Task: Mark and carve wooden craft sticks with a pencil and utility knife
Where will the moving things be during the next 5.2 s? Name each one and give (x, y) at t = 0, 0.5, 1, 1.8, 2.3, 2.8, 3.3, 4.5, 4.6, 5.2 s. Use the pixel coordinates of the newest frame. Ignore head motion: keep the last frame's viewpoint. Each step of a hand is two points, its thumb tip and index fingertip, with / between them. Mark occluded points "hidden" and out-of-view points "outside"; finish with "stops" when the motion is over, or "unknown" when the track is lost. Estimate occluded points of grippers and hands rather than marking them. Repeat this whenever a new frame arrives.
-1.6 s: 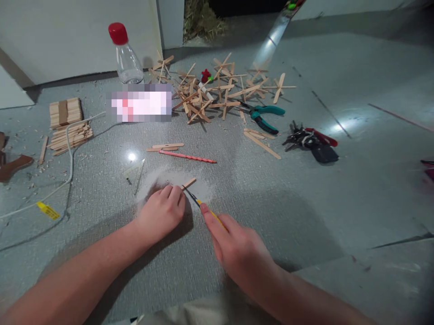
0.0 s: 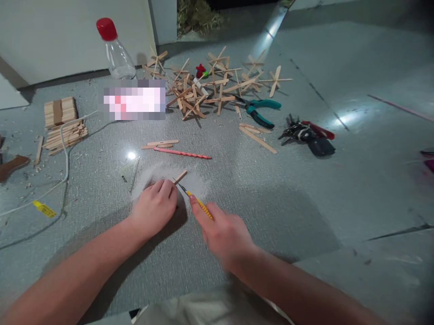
right hand: (207, 215)/(190, 199) (213, 217)/(202, 200) (207, 216)/(195, 202) (206, 215)/(195, 201) (205, 210)/(190, 198) (204, 211)/(191, 199) (204, 211)/(189, 198) (205, 211)/(195, 197) stops

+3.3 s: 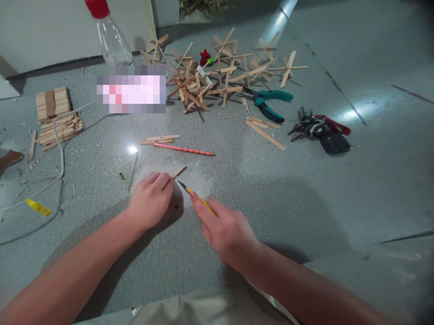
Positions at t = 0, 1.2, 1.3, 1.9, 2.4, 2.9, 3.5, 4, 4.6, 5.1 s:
yellow and black utility knife: (195, 197) (198, 200) (198, 201) (198, 202) (195, 197) (196, 199) (194, 195) (190, 189) (193, 192) (189, 186)
right hand: (205, 211)/(189, 197) (206, 211)/(196, 196) (206, 211)/(196, 197) (206, 213)/(195, 198) (209, 211)/(191, 197) (205, 213)/(192, 199) (203, 209)/(187, 195) (201, 207)/(184, 191) (203, 209)/(188, 193) (200, 206)/(184, 188)

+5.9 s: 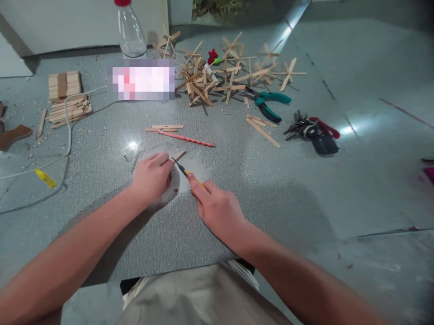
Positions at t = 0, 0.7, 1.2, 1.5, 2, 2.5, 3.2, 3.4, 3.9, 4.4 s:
yellow and black utility knife: (191, 177) (195, 180) (199, 183) stops
left hand: (165, 167)/(167, 175) (164, 166)/(166, 174) (171, 165)/(171, 173) (171, 166)/(172, 173) (170, 165)/(170, 173) (169, 166)/(170, 172) (171, 166)/(169, 174) (172, 166)/(168, 175) (173, 165)/(174, 168) (171, 164)/(174, 168)
right hand: (199, 193)/(186, 179) (200, 191)/(192, 176) (205, 193)/(197, 179) (205, 193)/(198, 181) (204, 195)/(196, 182) (206, 194)/(198, 180) stops

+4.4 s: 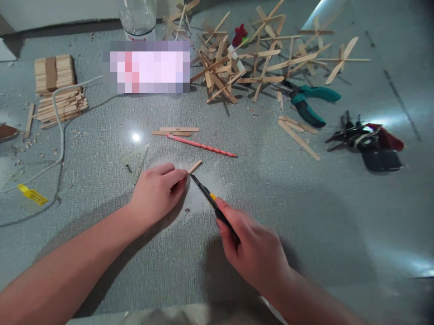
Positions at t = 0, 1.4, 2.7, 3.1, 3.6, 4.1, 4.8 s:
yellow and black utility knife: (215, 205) (215, 205) (221, 205) (217, 206) (214, 204) (212, 197) (211, 196)
left hand: (181, 178)/(184, 181) (179, 178)/(184, 181) (182, 180)/(182, 185) (183, 181)/(182, 184) (182, 181)/(179, 186) (182, 178)/(178, 189) (180, 179)/(177, 189)
right hand: (223, 221)/(215, 200) (223, 218)/(213, 199) (229, 217)/(218, 197) (224, 219)/(214, 199) (221, 218)/(211, 198) (224, 217)/(209, 198) (222, 212)/(207, 195)

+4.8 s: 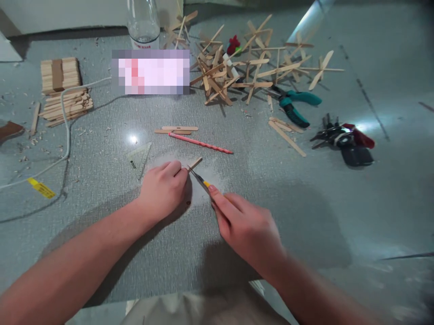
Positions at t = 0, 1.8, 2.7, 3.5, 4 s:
yellow and black utility knife: (211, 189) (230, 172) (213, 189) (213, 190) (212, 193)
wooden craft stick: (191, 167) (184, 175) (187, 163) (184, 156) (184, 153)
left hand: (181, 174)/(178, 184) (144, 178)/(140, 185) (178, 179)/(178, 181) (179, 178)/(184, 169) (181, 172)/(184, 168)
right hand: (221, 203)/(207, 188) (227, 185)/(226, 169) (225, 200)/(210, 184) (223, 199)/(209, 187) (223, 207)/(208, 196)

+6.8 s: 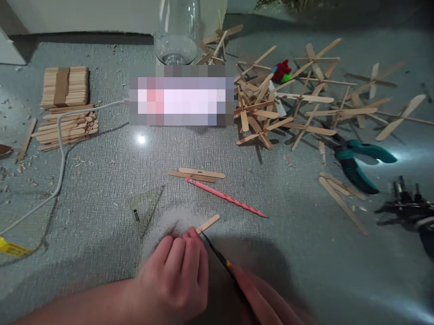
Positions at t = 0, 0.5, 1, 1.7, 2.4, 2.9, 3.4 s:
left hand: (192, 241)/(197, 230) (199, 246)/(201, 236) (200, 243)/(200, 247) (198, 245)/(200, 239) (194, 239)/(198, 232) (198, 241)/(199, 236) (203, 240)/(202, 245)

